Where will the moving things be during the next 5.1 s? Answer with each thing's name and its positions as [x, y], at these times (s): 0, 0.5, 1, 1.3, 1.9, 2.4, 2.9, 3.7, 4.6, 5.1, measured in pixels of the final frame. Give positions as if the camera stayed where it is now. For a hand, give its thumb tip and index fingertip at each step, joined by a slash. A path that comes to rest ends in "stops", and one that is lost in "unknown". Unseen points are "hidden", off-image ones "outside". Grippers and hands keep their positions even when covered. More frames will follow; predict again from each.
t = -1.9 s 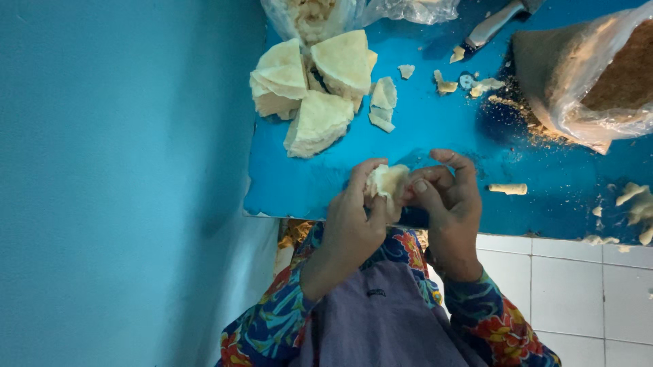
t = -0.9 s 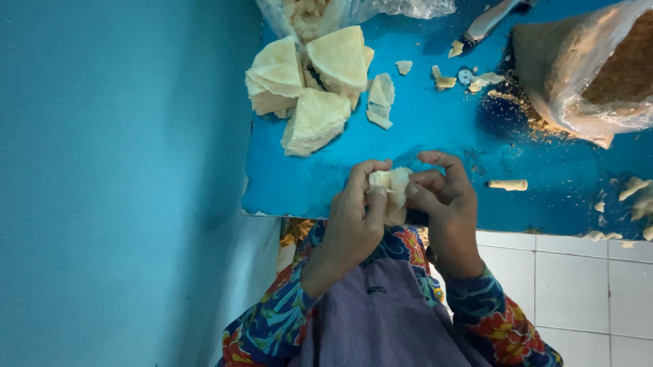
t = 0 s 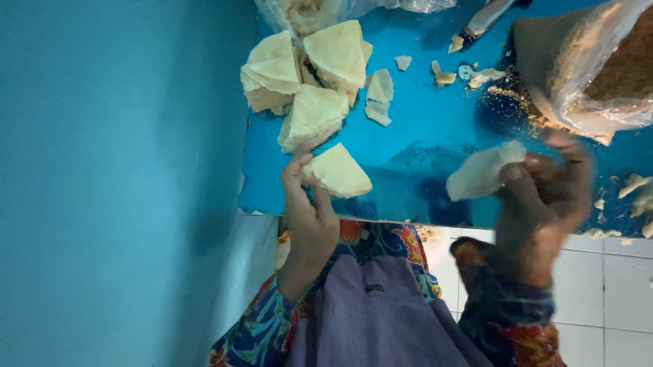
torn thin pastry wrapper: [484, 171] [438, 185] [437, 186] [438, 184] [437, 187] [367, 109] [364, 115] stops
left hand: [319, 181]/[310, 157] [405, 219]/[418, 205] [412, 214]/[421, 202] [431, 223]/[431, 191] [428, 213]/[432, 195] [347, 130]/[360, 97] [326, 184]/[297, 159] [409, 212]/[414, 187] [415, 224]/[421, 205] [413, 225]/[419, 207]
right hand: [505, 170]/[540, 142] [490, 186]/[464, 155] [472, 172]/[449, 139] [466, 200]/[471, 155] [465, 211]/[482, 160] [471, 197]/[496, 149] [347, 180]/[349, 137] [490, 208]/[491, 166] [507, 194]/[465, 172] [456, 178]/[452, 165]

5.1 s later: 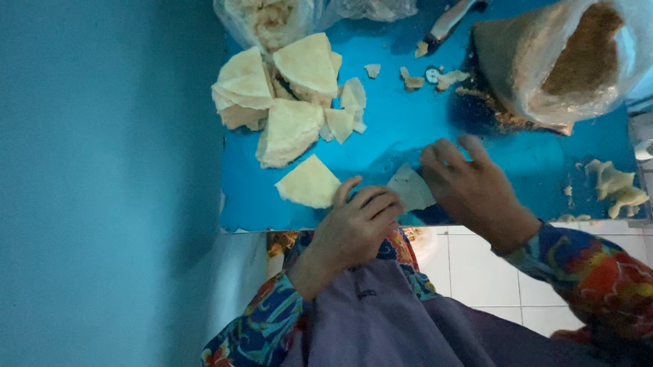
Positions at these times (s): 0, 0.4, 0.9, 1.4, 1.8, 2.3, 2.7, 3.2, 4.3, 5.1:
left hand: [397, 228]/[401, 210] [392, 209]/[391, 191] [389, 200]/[387, 189] [378, 206]/[389, 190] [380, 203]/[387, 197] [383, 204]/[391, 194] [384, 207]/[395, 195] [393, 210]/[397, 201] [393, 192]/[401, 171] [412, 207]/[401, 166]
right hand: [434, 178]/[429, 166] [490, 189]/[462, 170] [549, 61]/[592, 25] [554, 67]/[620, 9] [417, 191]/[425, 159] [443, 199]/[452, 164] [445, 203]/[447, 155] [424, 219]/[417, 171] [416, 201]/[421, 143] [434, 207]/[416, 166]

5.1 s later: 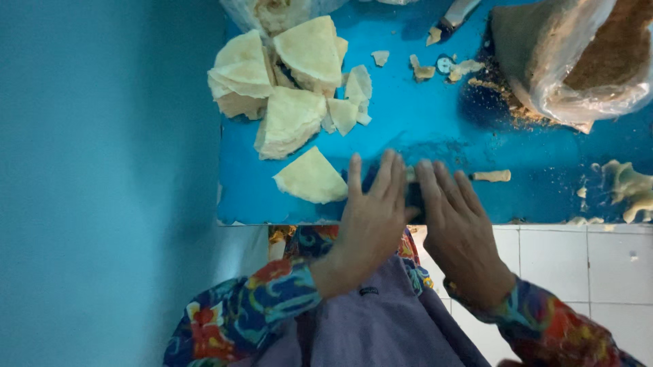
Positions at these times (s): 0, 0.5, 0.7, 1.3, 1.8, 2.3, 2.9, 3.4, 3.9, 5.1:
small stack of pastry wrappers: [311, 177] [311, 177] [311, 177] [296, 182] [305, 186] stops
thin pastry wrapper: [411, 174] [434, 161] [479, 169] [479, 157] stops
thin pastry wrapper: hidden hidden hidden hidden [415, 144] [390, 182] [393, 177] [389, 174] [394, 171] [407, 180]
left hand: [416, 205]/[407, 161] [318, 183]/[302, 155] [316, 184]/[302, 156] [300, 191]/[272, 167] [307, 182]/[282, 155] [380, 192]/[385, 167] [387, 202]/[378, 163] [389, 203]/[372, 162] [385, 198]/[374, 152] [398, 195]/[384, 156]
right hand: [438, 206]/[422, 163] [439, 161]/[460, 126] [502, 175]/[508, 137] [327, 184]/[328, 128] [443, 137]/[459, 112] [409, 205]/[437, 158] [412, 204]/[431, 156] [402, 201]/[430, 159] [407, 195]/[431, 153] [410, 197]/[443, 155]

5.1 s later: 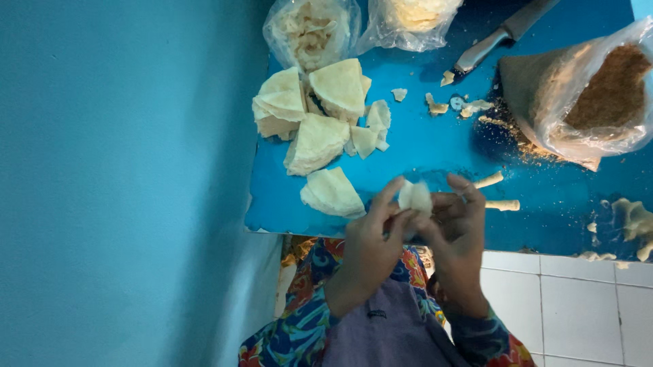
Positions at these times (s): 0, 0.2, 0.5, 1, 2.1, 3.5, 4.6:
thin pastry wrapper: [418, 198] [428, 206] [489, 184] [447, 201] [426, 214] stops
thin pastry wrapper: [406, 196] [386, 204] [328, 184] [379, 221] [301, 190] stops
left hand: [410, 212]/[399, 176] [373, 194]/[372, 177] [343, 184]/[348, 178] [371, 208]/[379, 205] [405, 234]/[404, 230] [404, 217]/[403, 211] [394, 219]/[403, 210]
right hand: [422, 216]/[453, 179] [452, 202]/[473, 170] [502, 186]/[540, 148] [470, 191]/[477, 157] [450, 215]/[414, 189] [604, 113]/[618, 90] [503, 182]/[516, 155]

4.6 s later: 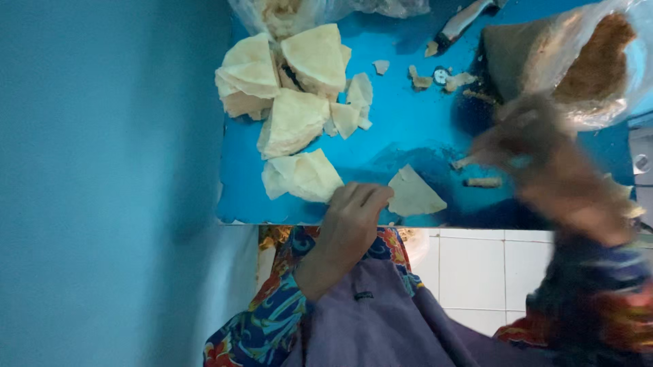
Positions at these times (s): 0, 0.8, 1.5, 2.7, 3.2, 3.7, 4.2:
thin pastry wrapper: [413, 194] [411, 193] [408, 189] [406, 181] [410, 178] [410, 188] [426, 177]
left hand: [380, 203]/[390, 193] [382, 204]/[392, 193] [387, 215]/[399, 198] [405, 191]/[398, 187] [393, 197]/[392, 191] [402, 220]/[393, 185] [324, 178]/[319, 151]
right hand: [492, 160]/[506, 132] [439, 206]/[449, 171] [428, 208]/[431, 168] [420, 190]/[415, 139] [425, 192]/[421, 154] [436, 210]/[422, 174] [435, 181]/[446, 141]

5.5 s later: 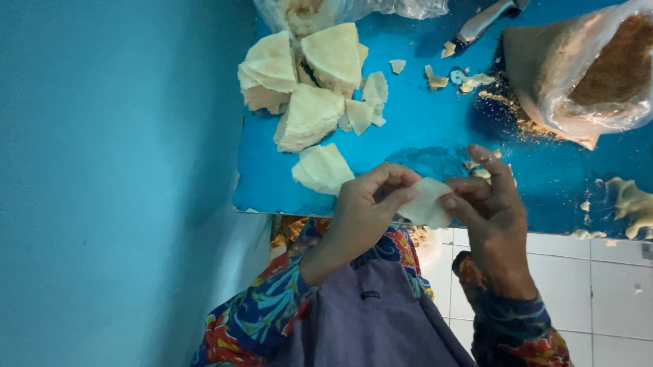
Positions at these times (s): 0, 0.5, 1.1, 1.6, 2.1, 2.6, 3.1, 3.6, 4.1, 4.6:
thin pastry wrapper: [425, 202] [422, 193] [419, 192] [421, 194] [415, 193] [415, 193] [411, 192] [419, 192] [416, 186] [415, 182]
left hand: [414, 190]/[418, 179] [404, 223]/[409, 197] [403, 222]/[411, 198] [394, 220]/[418, 206] [391, 201]/[381, 196] [388, 199]/[379, 197] [389, 200]/[382, 197] [396, 200]/[395, 193] [388, 219]/[408, 196] [402, 195]/[408, 187]
right hand: [448, 200]/[474, 153] [451, 203]/[421, 172] [455, 203]/[420, 177] [607, 80]/[617, 61] [556, 81]/[612, 20] [513, 153]/[544, 104] [438, 209]/[436, 178] [441, 206]/[453, 161] [429, 212]/[434, 167] [422, 198]/[420, 141]

